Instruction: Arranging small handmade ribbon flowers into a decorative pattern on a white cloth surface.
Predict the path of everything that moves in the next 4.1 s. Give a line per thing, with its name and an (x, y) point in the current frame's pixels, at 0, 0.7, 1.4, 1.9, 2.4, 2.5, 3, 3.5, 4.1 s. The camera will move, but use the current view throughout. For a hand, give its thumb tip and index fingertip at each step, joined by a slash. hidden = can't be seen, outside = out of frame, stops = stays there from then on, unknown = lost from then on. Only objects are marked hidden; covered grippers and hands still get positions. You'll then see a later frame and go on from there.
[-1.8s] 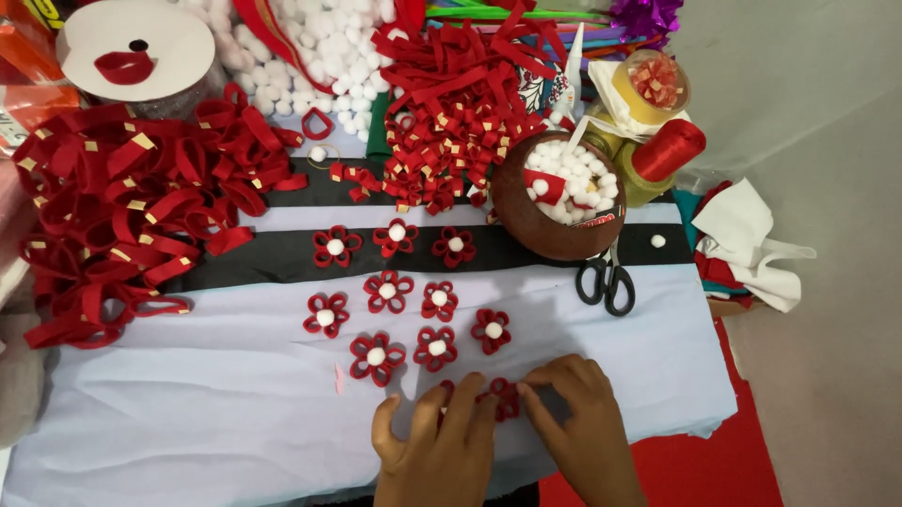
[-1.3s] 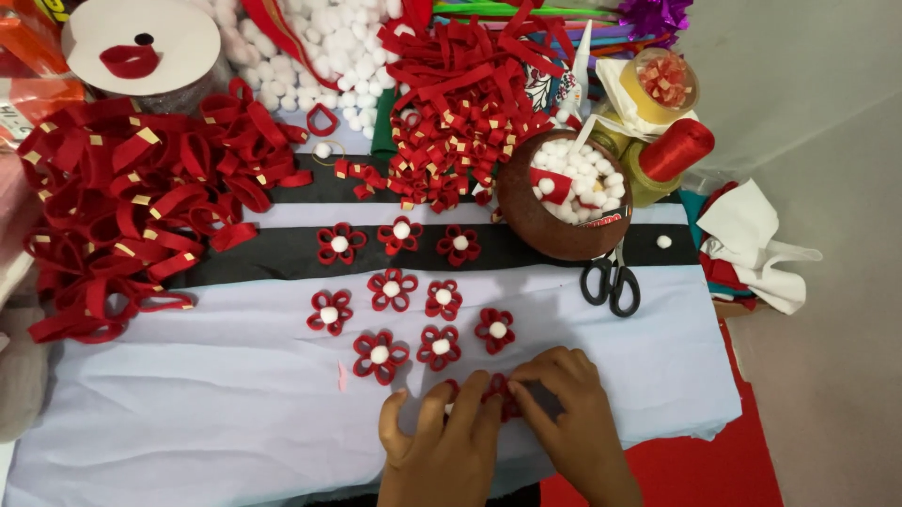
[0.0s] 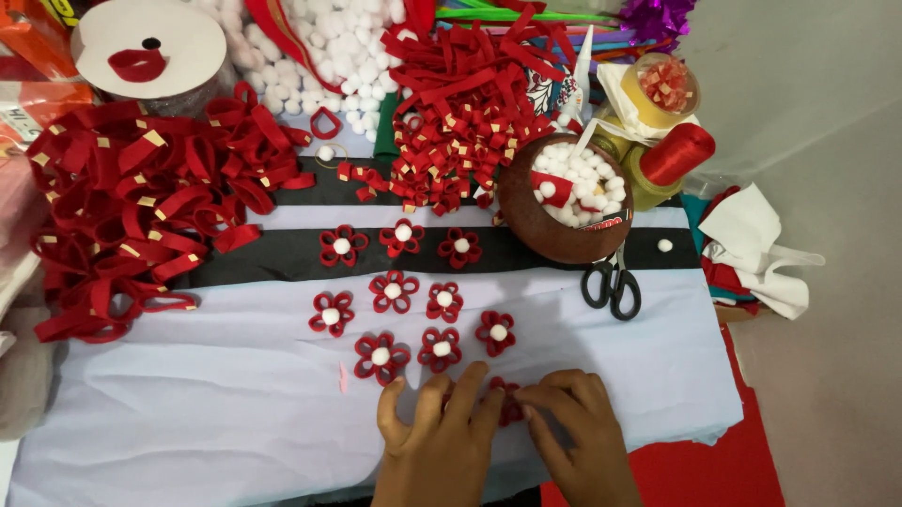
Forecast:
left hand: (478, 400)/(494, 389) (443, 416)/(467, 418) (457, 445)/(459, 465) (297, 419)/(333, 410) (226, 399)/(251, 392) (213, 397)/(242, 398) (221, 388)/(249, 389) (246, 370)/(262, 367) (220, 399)/(246, 402)
right hand: (529, 409)/(518, 394) (526, 428)/(528, 410) (516, 425)/(524, 411) (529, 406)/(501, 382) (527, 439)/(505, 423) (536, 430)/(539, 431) (822, 247)/(798, 224) (575, 171)/(575, 163) (593, 294)/(592, 282)

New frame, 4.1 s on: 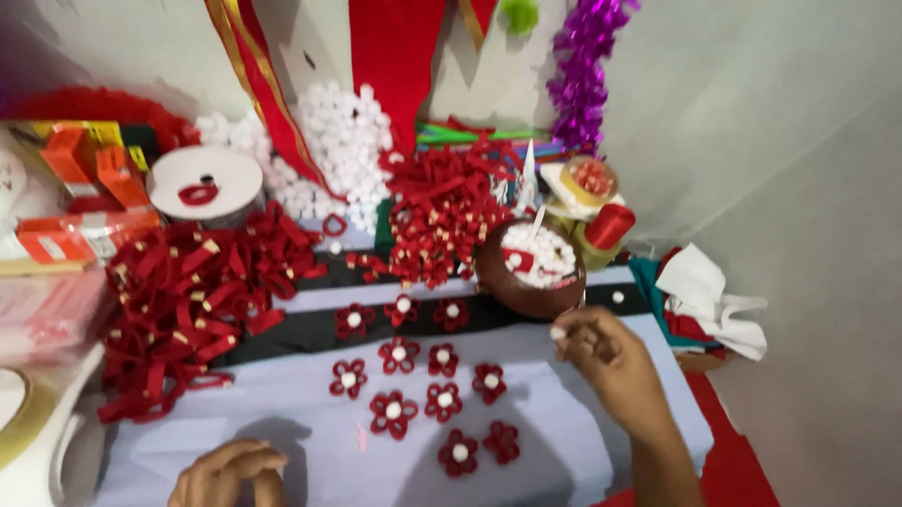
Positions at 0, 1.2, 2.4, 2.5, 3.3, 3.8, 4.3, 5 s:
white pom-pom: (558, 332) (506, 438) (505, 450) stops
small red ribbon loop: hidden hidden hidden hidden hidden hidden (457, 197) (526, 332)
left hand: (259, 466)/(283, 464) (272, 464)/(296, 458) (266, 473)/(291, 467) (265, 467)/(287, 469) (288, 446)/(299, 454) (295, 448)/(301, 457) unknown
right hand: (560, 339)/(558, 330) (533, 450)/(514, 434) (646, 369)/(635, 362) (622, 337)/(612, 333) (452, 203)/(449, 202) (462, 225)/(453, 202) (460, 201)/(451, 191) (539, 329)/(519, 327)

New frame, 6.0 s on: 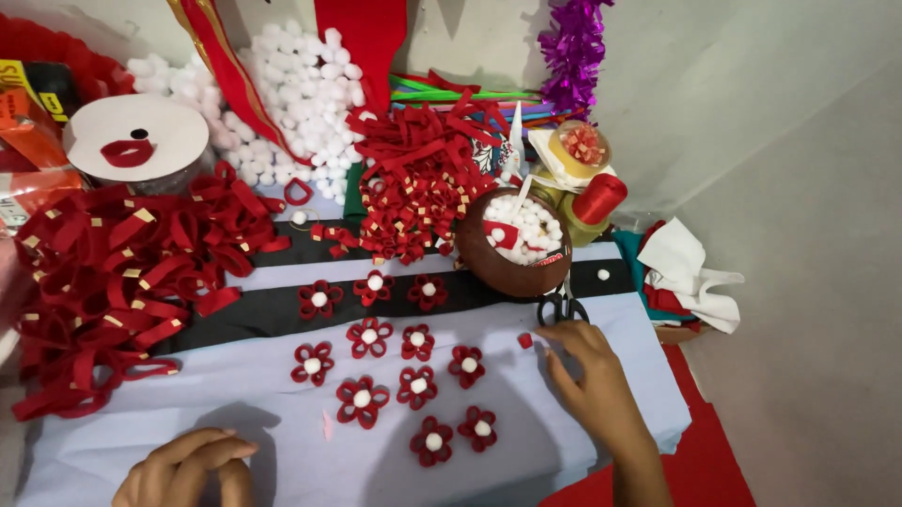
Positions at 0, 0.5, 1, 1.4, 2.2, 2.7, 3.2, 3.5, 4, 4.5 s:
small red ribbon loop: (524, 339) (525, 352) (560, 387) (533, 390) (520, 382) (515, 378) (508, 387) (521, 387) (517, 402) (516, 404)
right hand: (548, 353)/(533, 334) (529, 359)/(528, 354) (568, 390)/(562, 389) (537, 397)/(537, 404) (526, 391)/(516, 382) (527, 388)/(517, 379) (512, 405)/(497, 373) (518, 402)/(510, 378) (517, 420)/(512, 386) (518, 421)/(510, 392)

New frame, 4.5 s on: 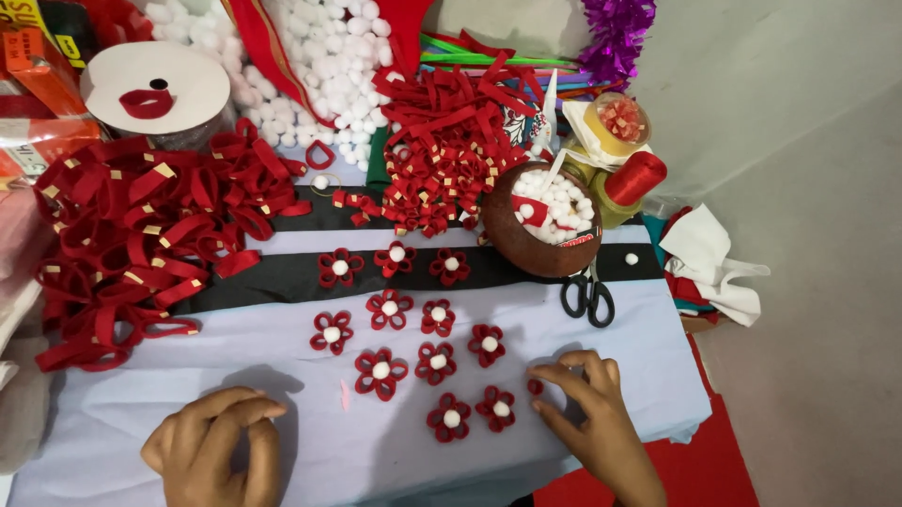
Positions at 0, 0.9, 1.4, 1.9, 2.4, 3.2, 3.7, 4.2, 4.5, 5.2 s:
right hand: (535, 403)/(528, 373) (548, 403)/(535, 387) (547, 404)/(538, 388) (550, 400)/(543, 384) (551, 397)/(545, 382) (551, 401)/(535, 385) (544, 406)/(537, 369) (538, 402)/(525, 375) (538, 406)/(532, 362) (444, 227)/(435, 220)

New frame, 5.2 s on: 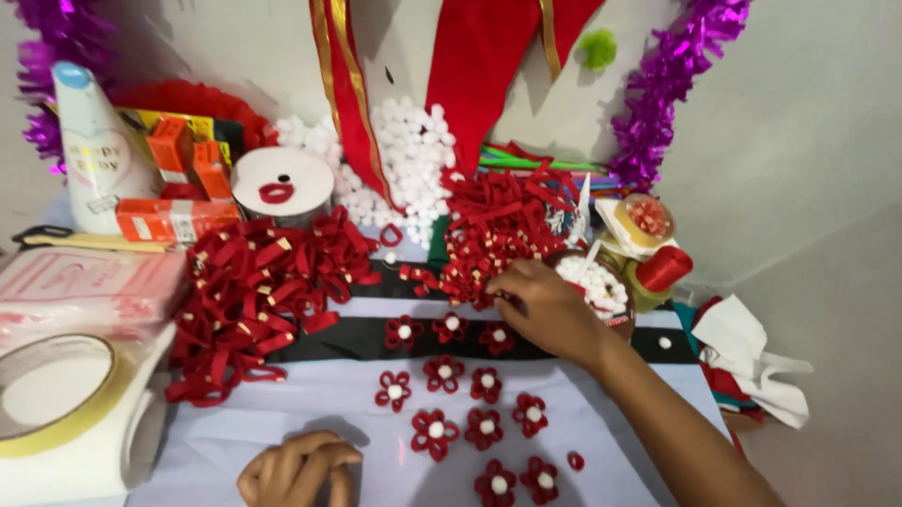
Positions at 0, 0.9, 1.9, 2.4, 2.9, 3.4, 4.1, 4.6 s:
right hand: (498, 303)/(489, 296) (485, 277)/(479, 279) (490, 278)/(464, 271) (471, 291)/(451, 291) (449, 294)/(438, 293) (477, 250)/(478, 244) (450, 279)/(452, 268) (475, 272)/(468, 268)

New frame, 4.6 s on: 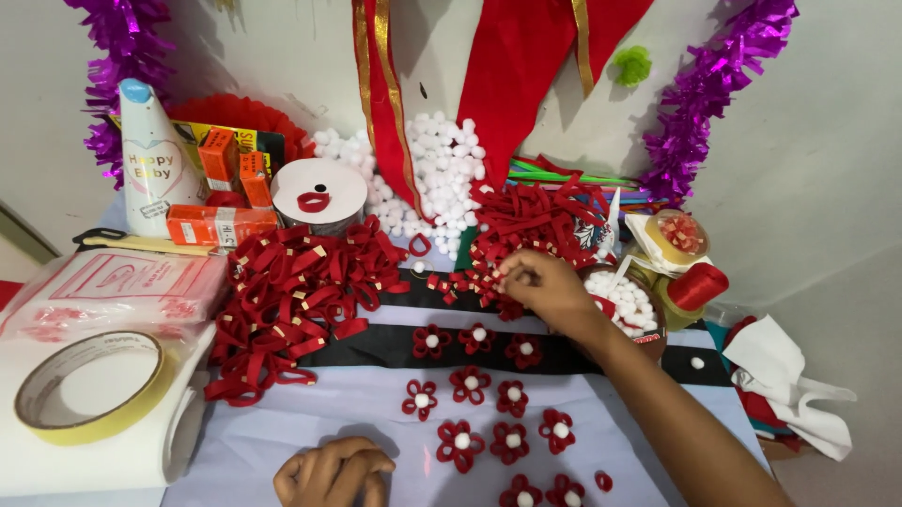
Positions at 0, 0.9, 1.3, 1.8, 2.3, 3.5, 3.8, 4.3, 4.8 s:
small red ribbon loop: (498, 275) (658, 475) (632, 484) (623, 482) (621, 483) stops
left hand: (362, 461)/(387, 473) (373, 457)/(397, 458) (376, 452)/(399, 456) (373, 457)/(398, 456) (378, 453)/(400, 456) (370, 458)/(394, 467) stops
right hand: (504, 284)/(497, 280) (664, 488)/(650, 474) (638, 500)/(628, 482) (622, 498)/(620, 484) (620, 500)/(621, 483) (532, 312)/(513, 321) (537, 283)/(522, 275) (537, 285)/(523, 276) (525, 284)/(514, 274)

